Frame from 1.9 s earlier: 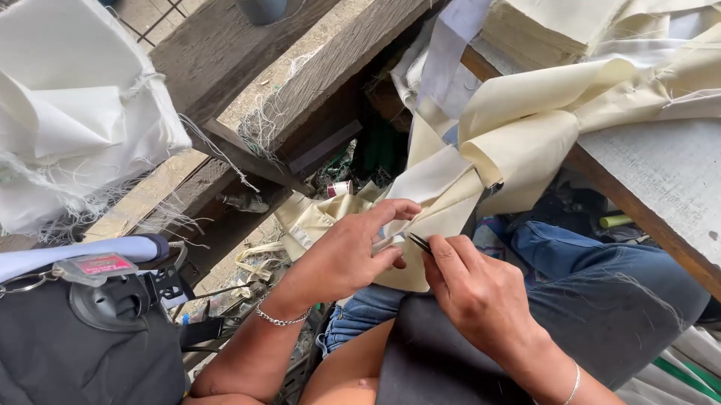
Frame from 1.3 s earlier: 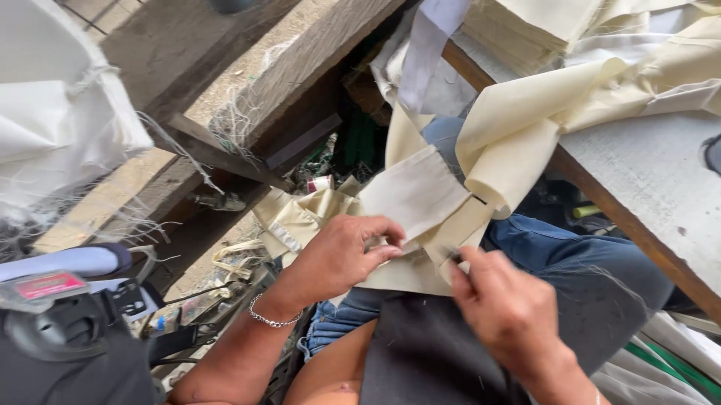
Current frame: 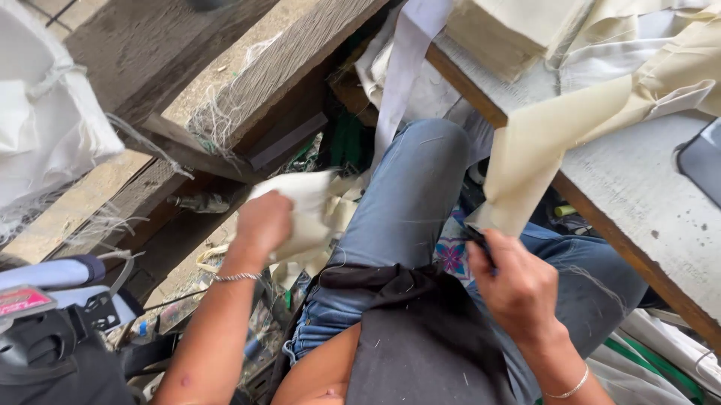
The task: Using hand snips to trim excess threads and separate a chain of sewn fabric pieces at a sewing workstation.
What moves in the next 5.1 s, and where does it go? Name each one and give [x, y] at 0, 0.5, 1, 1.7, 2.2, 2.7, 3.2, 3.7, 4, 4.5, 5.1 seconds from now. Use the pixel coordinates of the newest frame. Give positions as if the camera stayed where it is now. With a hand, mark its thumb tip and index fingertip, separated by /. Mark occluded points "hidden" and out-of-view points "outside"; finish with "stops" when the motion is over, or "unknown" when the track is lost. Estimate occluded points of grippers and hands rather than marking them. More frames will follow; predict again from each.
purple-handled thread snips: [479, 240] [547, 208] [305, 349] [375, 276] [367, 274] [425, 236] [427, 236] [547, 176] [527, 204] [312, 323] [352, 226]
chain of sewn cream fabric pieces: [575, 124] [667, 103] [511, 146] [482, 204] [486, 208] [507, 192] [509, 193] [573, 140] [571, 151] [511, 183] [481, 142]
cream and white sewn fabric piece: hidden hidden [349, 220] [362, 220] [367, 223] [368, 225] [371, 225] [283, 232] [294, 248] hidden hidden
left hand: [282, 222]/[285, 219] [644, 143]/[669, 104] [281, 219]/[275, 193] [341, 272]/[368, 265] [336, 278]/[374, 262] [334, 282]/[372, 266] [335, 282]/[372, 267] [243, 239]/[247, 238] [329, 188]/[332, 176] [292, 211]/[289, 201] [325, 241]/[338, 199]
right hand: [471, 247]/[481, 231] [543, 196]/[547, 198] [311, 346]/[316, 333] [379, 288]/[383, 273] [386, 283]/[370, 265] [432, 242]/[438, 234] [432, 240]/[438, 235] [528, 186]/[562, 162] [525, 206]/[531, 197] [327, 330]/[310, 311] [361, 234]/[358, 217]

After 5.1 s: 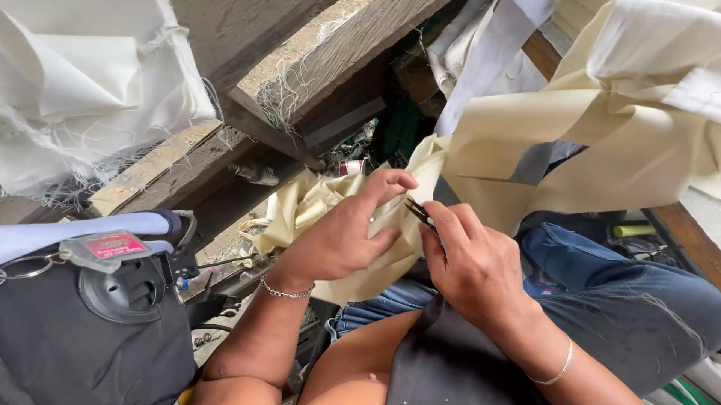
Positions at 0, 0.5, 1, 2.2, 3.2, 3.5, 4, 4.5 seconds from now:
purple-handled thread snips: [421, 214] [422, 215] [462, 207] [462, 262] [434, 236] [442, 233] [452, 229] [439, 229]
chain of sewn cream fabric pieces: [586, 141] [574, 128] [587, 128] [587, 128] [561, 156] [554, 169] [569, 150] [574, 147]
cream and white sewn fabric piece: [400, 225] [404, 220] [383, 246] [330, 218] hidden hidden hidden hidden
cream and white sewn fabric piece: hidden hidden hidden hidden [427, 199] [437, 209] [447, 202] [450, 202]
left hand: [394, 226]/[416, 184] [401, 241]/[425, 180] [368, 266]/[392, 255] [310, 189]/[324, 180] [400, 235]/[410, 210] [404, 233]/[423, 229] [412, 218]/[408, 211] [410, 231]/[404, 221]
right hand: [429, 224]/[430, 206] [432, 224]/[430, 210] [466, 213]/[469, 198] [468, 270]/[472, 261] [436, 242]/[443, 221] [444, 282]/[453, 264] [451, 234]/[459, 228] [439, 236]/[444, 231]

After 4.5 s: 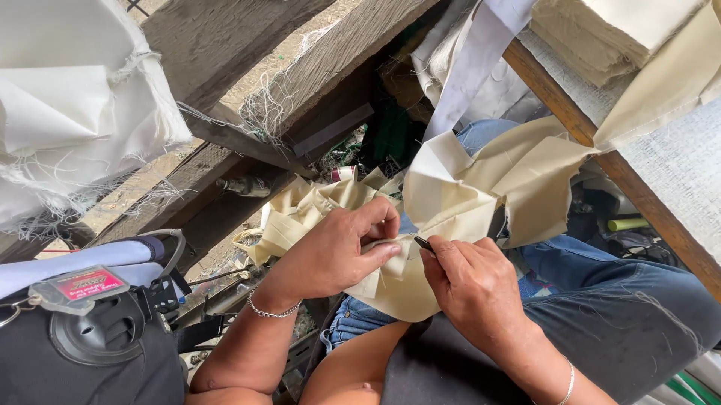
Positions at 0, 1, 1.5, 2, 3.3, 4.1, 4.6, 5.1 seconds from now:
purple-handled thread snips: [426, 244] [408, 273] [357, 266] [434, 282] [427, 267] [478, 234] [420, 237] [535, 245]
chain of sewn cream fabric pieces: [552, 163] [563, 125] [509, 143] [578, 128] [563, 144] [556, 156] [533, 162] [529, 150]
cream and white sewn fabric piece: [434, 219] [320, 249] [297, 273] [323, 201] [323, 201] [323, 201] hidden hidden
cream and white sewn fabric piece: hidden [441, 221] [422, 231] [458, 224] [435, 259] [419, 241] [370, 243] [331, 221]
left hand: [396, 249]/[390, 239] [345, 262]/[334, 267] [339, 274]/[330, 282] [455, 221]/[448, 186] [413, 282]/[449, 236] [388, 295]/[424, 255] [331, 269]/[346, 260] [293, 222]/[298, 222]
right hand: [427, 251]/[432, 246] [410, 277]/[423, 270] [359, 275]/[379, 276] [432, 288]/[447, 288] [432, 272]/[446, 277] [479, 238]/[492, 239] [423, 244]/[434, 252] [514, 236]/[541, 229]

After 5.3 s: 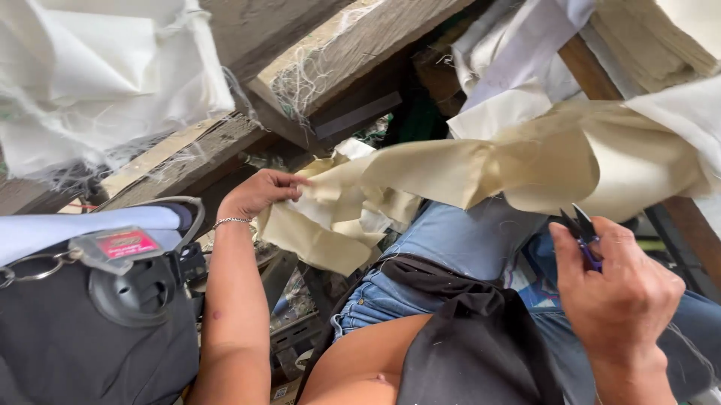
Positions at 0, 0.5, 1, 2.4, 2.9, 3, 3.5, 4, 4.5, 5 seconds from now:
purple-handled thread snips: [585, 239] [591, 244] [468, 266] hidden hidden hidden [653, 287] [532, 200] [589, 218] [675, 253]
chain of sewn cream fabric pieces: [563, 158] [583, 158] [583, 158] [653, 152] [621, 112] [627, 109] [669, 149] [691, 161] [671, 170] [671, 170]
cream and white sewn fabric piece: [327, 208] [311, 215] [357, 211] hidden hidden hidden hidden hidden hidden hidden
cream and white sewn fabric piece: hidden hidden hidden [472, 160] [443, 102] [435, 97] [481, 164] [497, 183] [393, 182] [329, 193]
left hand: [302, 196]/[311, 183] [290, 171]/[299, 160] [278, 238]/[308, 216] [486, 137]/[480, 136] [485, 48]/[473, 57] [475, 53]/[467, 55] [484, 163]/[480, 155] [487, 201]/[489, 193] [336, 168]/[330, 160] [311, 163]/[298, 164]
right hand: [556, 226]/[596, 224] [553, 230]/[596, 231] [422, 281]/[436, 211] unknown

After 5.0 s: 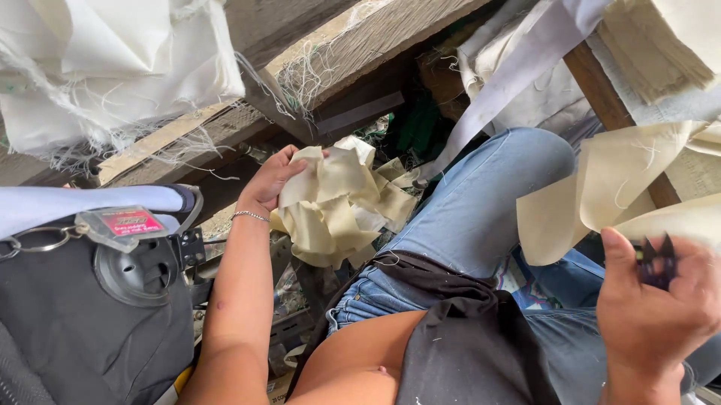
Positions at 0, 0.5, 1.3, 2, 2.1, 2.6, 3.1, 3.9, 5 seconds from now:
purple-handled thread snips: [657, 262] [465, 218] [513, 287] [682, 325] [700, 329] outside outside hidden [471, 239]
chain of sewn cream fabric pieces: [631, 180] [631, 180] [631, 180] outside outside outside outside [636, 158] [652, 185]
cream and white sewn fabric piece: [327, 191] [387, 192] [485, 239] hidden hidden hidden hidden hidden hidden
cream and white sewn fabric piece: hidden hidden hidden hidden hidden hidden hidden [441, 212] [470, 234]
left hand: [310, 161]/[296, 161] [336, 135]/[341, 127] [699, 237]/outside [706, 188]/[691, 188] [703, 181]/[682, 181] [671, 185]/[700, 185] [625, 200]/[650, 205] [394, 222]/[386, 227] [435, 241]/[461, 216]
right hand: [608, 228]/[659, 248] [428, 227]/[435, 215] [487, 283]/[515, 232] [428, 213]/[421, 195] [450, 241]/[444, 224] outside outside [652, 313]/[672, 298] [470, 239]/[476, 222]

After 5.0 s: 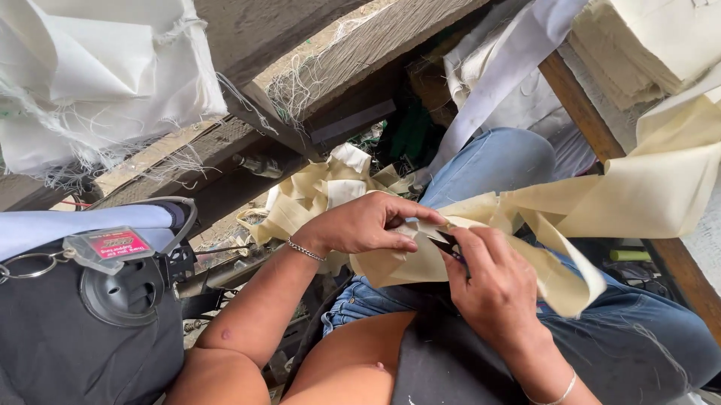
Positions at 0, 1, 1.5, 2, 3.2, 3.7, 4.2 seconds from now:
purple-handled thread snips: [451, 246] [433, 241] [493, 238] [481, 226] hidden hidden [419, 279]
chain of sewn cream fabric pieces: [620, 191] [615, 196] [623, 181] [620, 176] hidden [672, 194] [650, 194]
cream and white sewn fabric piece: [451, 242] [448, 242] [438, 249] [434, 247] [337, 175] hidden hidden
left hand: [417, 250]/[442, 224] [422, 257]/[449, 224] [400, 252]/[413, 238] [395, 250]/[407, 246] [310, 167]/[325, 140] [463, 198]/[468, 197] [421, 219]/[421, 220]
right hand: [450, 247]/[455, 230] [446, 239]/[448, 253] [497, 242]/[508, 240] [491, 234]/[495, 229] unknown

